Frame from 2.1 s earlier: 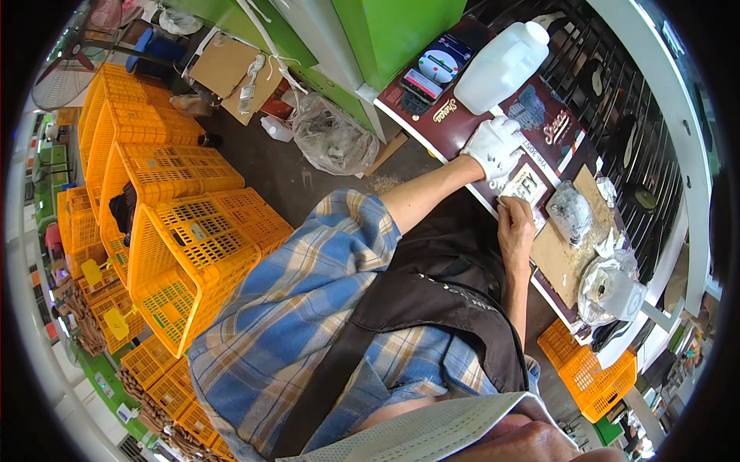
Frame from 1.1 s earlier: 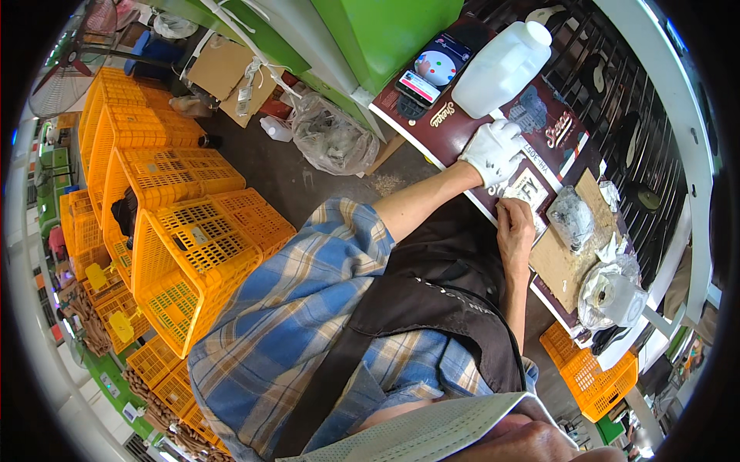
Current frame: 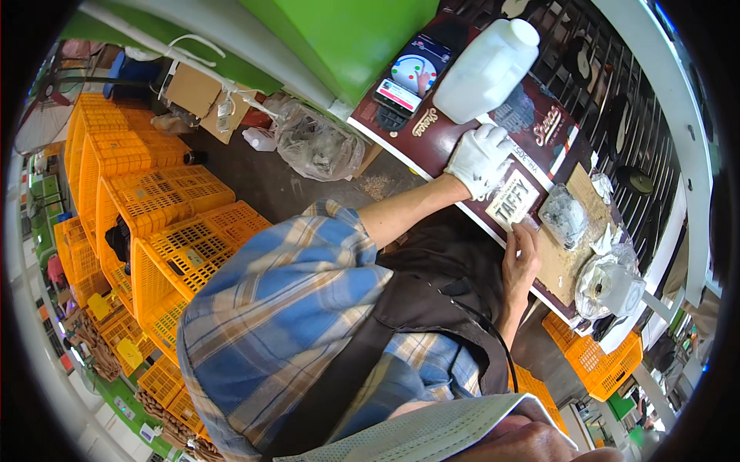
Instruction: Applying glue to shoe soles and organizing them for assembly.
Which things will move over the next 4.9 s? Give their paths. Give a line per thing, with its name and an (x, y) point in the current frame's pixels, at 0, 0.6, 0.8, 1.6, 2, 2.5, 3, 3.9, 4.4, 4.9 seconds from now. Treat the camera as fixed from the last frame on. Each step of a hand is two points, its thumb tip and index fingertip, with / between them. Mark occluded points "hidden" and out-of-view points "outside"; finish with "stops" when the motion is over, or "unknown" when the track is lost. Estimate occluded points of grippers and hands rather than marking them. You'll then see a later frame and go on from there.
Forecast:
stack of black shoe soles: hidden hidden hidden hidden hidden hidden (449, 434) (466, 426) stops
left hand: (508, 164)/(509, 148) (499, 131)/(492, 112) (545, 126)/(532, 107) (469, 422)/(471, 425) (452, 420)/(455, 417) (451, 421)/(456, 418) (453, 432)/(465, 427) (474, 431)/(453, 431) (458, 428)/(456, 424) (460, 430)/(456, 426)
right hand: (513, 233)/(515, 226) (532, 325)/(533, 323) (525, 356)/(526, 354) (433, 436)/(432, 435) (435, 411)/(435, 411) (433, 397)/(437, 402) (446, 435)/(448, 432) (458, 413)/(454, 412) (449, 434)/(455, 430) (460, 402)/(455, 405)

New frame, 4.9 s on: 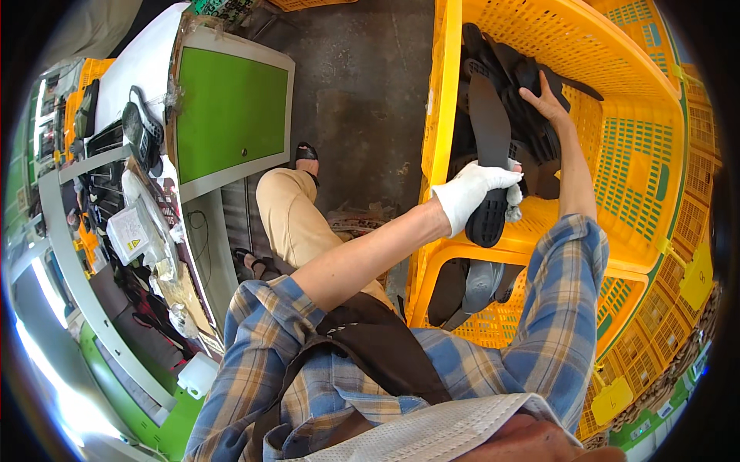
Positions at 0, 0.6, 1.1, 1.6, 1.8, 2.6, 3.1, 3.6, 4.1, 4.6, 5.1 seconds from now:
stack of black shoe soles: (490, 156) (498, 158) (501, 172) (465, 186) (397, 211) (287, 203) (322, 213) (275, 229) (333, 203) (309, 221) (296, 221)
left hand: (518, 173)/(517, 172) (522, 178)/(524, 178) (496, 121)/(534, 173) (435, 140)/(499, 150) (366, 217)/(445, 204) (274, 225)/(312, 160) (290, 212)/(355, 170) (249, 228)/(294, 184) (293, 190)/(357, 171) (264, 199)/(343, 184) (261, 202)/(331, 187)
right hand: (519, 88)/(541, 73) (530, 89)/(551, 79) (599, 112)/(619, 101) (505, 254)/(483, 219) (548, 128)/(539, 101) (551, 137)/(554, 102) (418, 195)/(429, 170) (508, 105)/(520, 82) (518, 184)/(525, 133) (415, 233)/(407, 200) (520, 160)/(527, 132)

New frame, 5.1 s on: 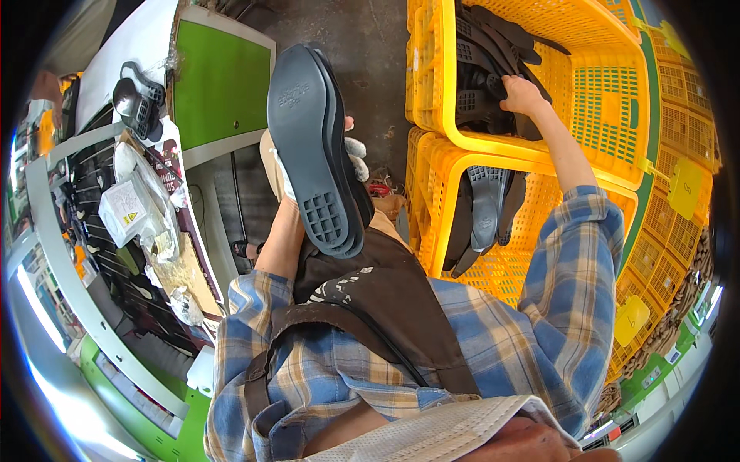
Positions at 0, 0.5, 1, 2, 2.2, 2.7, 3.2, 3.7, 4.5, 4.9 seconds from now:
stack of black shoe soles: (317, 150) (309, 157) (296, 164) (292, 165) (291, 164) (288, 161) (316, 138) (268, 204) (224, 280) (205, 349)
black shoe sole: hidden hidden hidden hidden hidden hidden (439, 12) (252, 207) (212, 291) (196, 352)
left hand: (281, 133)/(348, 117) (276, 138)/(340, 126) (268, 147)/(327, 131) (254, 151)/(311, 122) (259, 150)/(309, 124) (259, 142)/(312, 125) (267, 134)/(328, 114) (238, 195)/(271, 160) (218, 297)/(220, 267) (212, 372)/(203, 349)
right hand: (504, 102)/(506, 79) (486, 28)/(483, 8) (495, 28)/(492, 6) (472, 46)/(475, 17) (472, 46)/(473, 14) (489, 38)/(488, 13) (467, 84)/(421, 69) (290, 271)/(264, 291) (221, 333)/(203, 288) (192, 360)/(198, 347)

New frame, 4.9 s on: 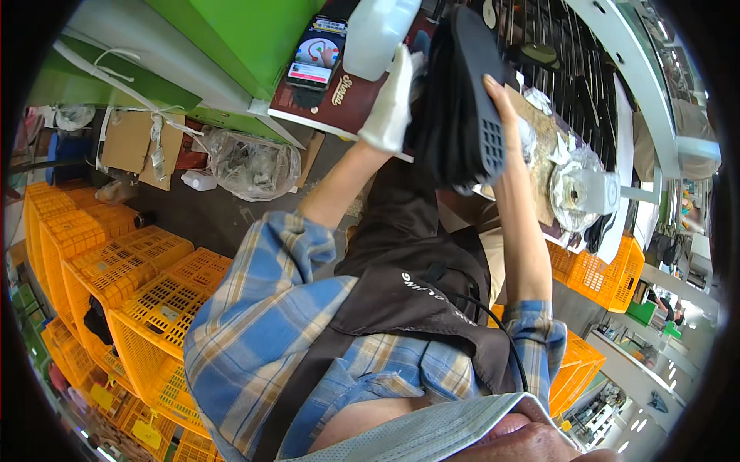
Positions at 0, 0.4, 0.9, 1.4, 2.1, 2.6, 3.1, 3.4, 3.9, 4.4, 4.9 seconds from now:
stack of black shoe soles: (459, 102) (429, 84) (413, 86) (397, 82) (411, 79) (407, 88) stops
black shoe sole: (480, 95) (430, 73) (423, 70) (403, 69) (424, 61) (479, 50) (462, 118) (467, 118) (511, 161) stops
small glue brush: hidden hidden hidden hidden (570, 191) (569, 187) (569, 188) (578, 193) (575, 187) (544, 127) (556, 138)
left hand: (412, 60)/(430, 61) (434, 115)/(406, 85) (420, 73)/(406, 59) (404, 64)/(368, 46) (436, 80)/(392, 40) (478, 98)/(463, 44) (466, 153)/(457, 143) (466, 154)/(464, 140) (503, 200)/(501, 188) (505, 207)/(502, 192) (503, 207)/(501, 192)
right hand: (483, 80)/(463, 85) (433, 60)/(428, 78) (440, 83)/(404, 80) (450, 157)/(434, 142) (566, 193)/(573, 189) (568, 191)/(574, 187) (571, 193)/(576, 186) (576, 197)/(582, 192) (577, 193)/(579, 188) (548, 140)/(553, 131) (553, 139)/(552, 131)

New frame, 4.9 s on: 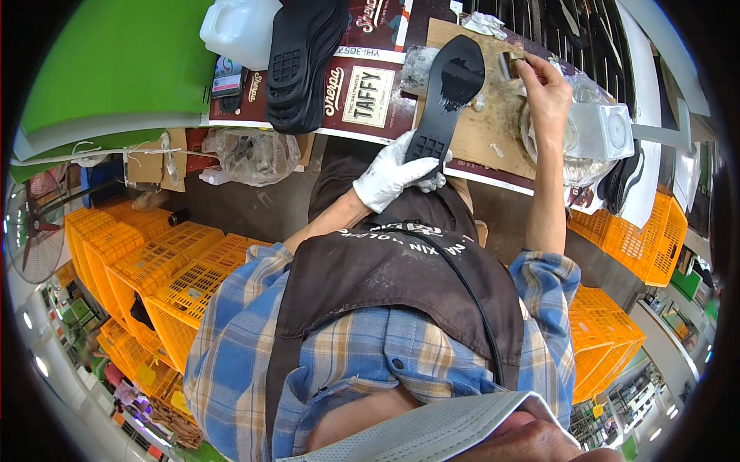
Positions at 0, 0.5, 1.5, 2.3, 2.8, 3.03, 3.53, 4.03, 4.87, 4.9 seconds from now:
black shoe sole: (445, 106) (443, 105) (428, 104) (429, 97) (429, 100) (432, 101) (431, 95) (436, 97) (450, 98) (450, 100)
small glue brush: (511, 65) (499, 46) (462, 26) (444, 31) (423, 46) (430, 51) (464, 63) (452, 106) (445, 153) (448, 143)
left hand: (435, 162)/(441, 144) (428, 161)/(435, 144) (407, 154)/(420, 136) (424, 147)/(434, 116) (430, 156)/(434, 124) (432, 157)/(436, 124) (430, 151)/(438, 119) (376, 95)/(431, 94) (390, 93)/(462, 110) (390, 93)/(461, 107)
right hand: (504, 65)/(505, 57) (503, 42)/(504, 35) (467, 24)/(461, 17) (445, 35)/(438, 26) (427, 50)/(422, 41) (447, 54)/(441, 40) (483, 77)/(481, 60) (474, 128)/(472, 114) (461, 175)/(465, 164) (461, 174)/(463, 161)

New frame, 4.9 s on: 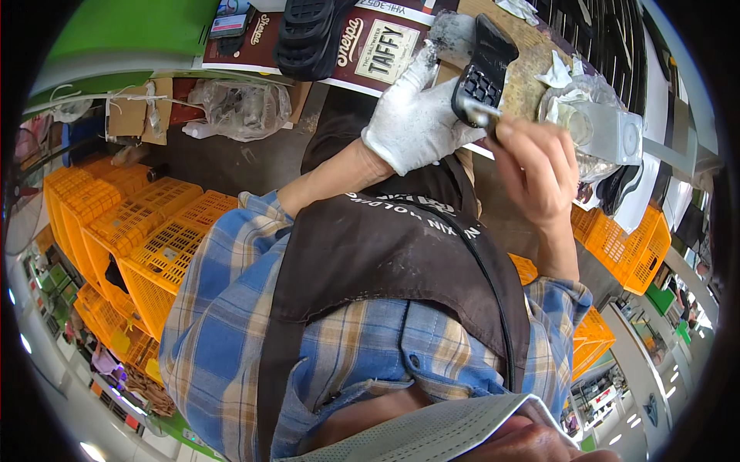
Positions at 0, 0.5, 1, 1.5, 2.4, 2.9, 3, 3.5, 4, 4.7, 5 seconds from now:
black shoe sole: (486, 69) (490, 72) (488, 71) (480, 72) (456, 76) (449, 77) (449, 76) (448, 73) (451, 71) (419, 71) hidden
small glue brush: (482, 112) (445, 146) (458, 142) (501, 60) (526, 25) (510, 12) (489, 27) (482, 1) (475, 23) (541, 46) (549, 60)
left hand: (421, 50)/(496, 79) (417, 54)/(494, 77) (415, 56)/(495, 84) (435, 85)/(471, 94) (391, 93)/(421, 78) (378, 99)/(412, 75) (377, 97)/(414, 71) (377, 88)/(416, 63) (379, 82)/(421, 60) (309, 99)/(366, 60) unknown
right hand: (488, 147)/(499, 133) (469, 146)/(468, 133) (478, 144)/(487, 128) (527, 57)/(527, 50) (528, 20)/(527, 16) (513, 9)/(510, 3) (505, 15)/(500, 7) (490, 1)/outside (489, 21)/(481, 8) (555, 43)/(558, 42) (564, 61)/(564, 56)

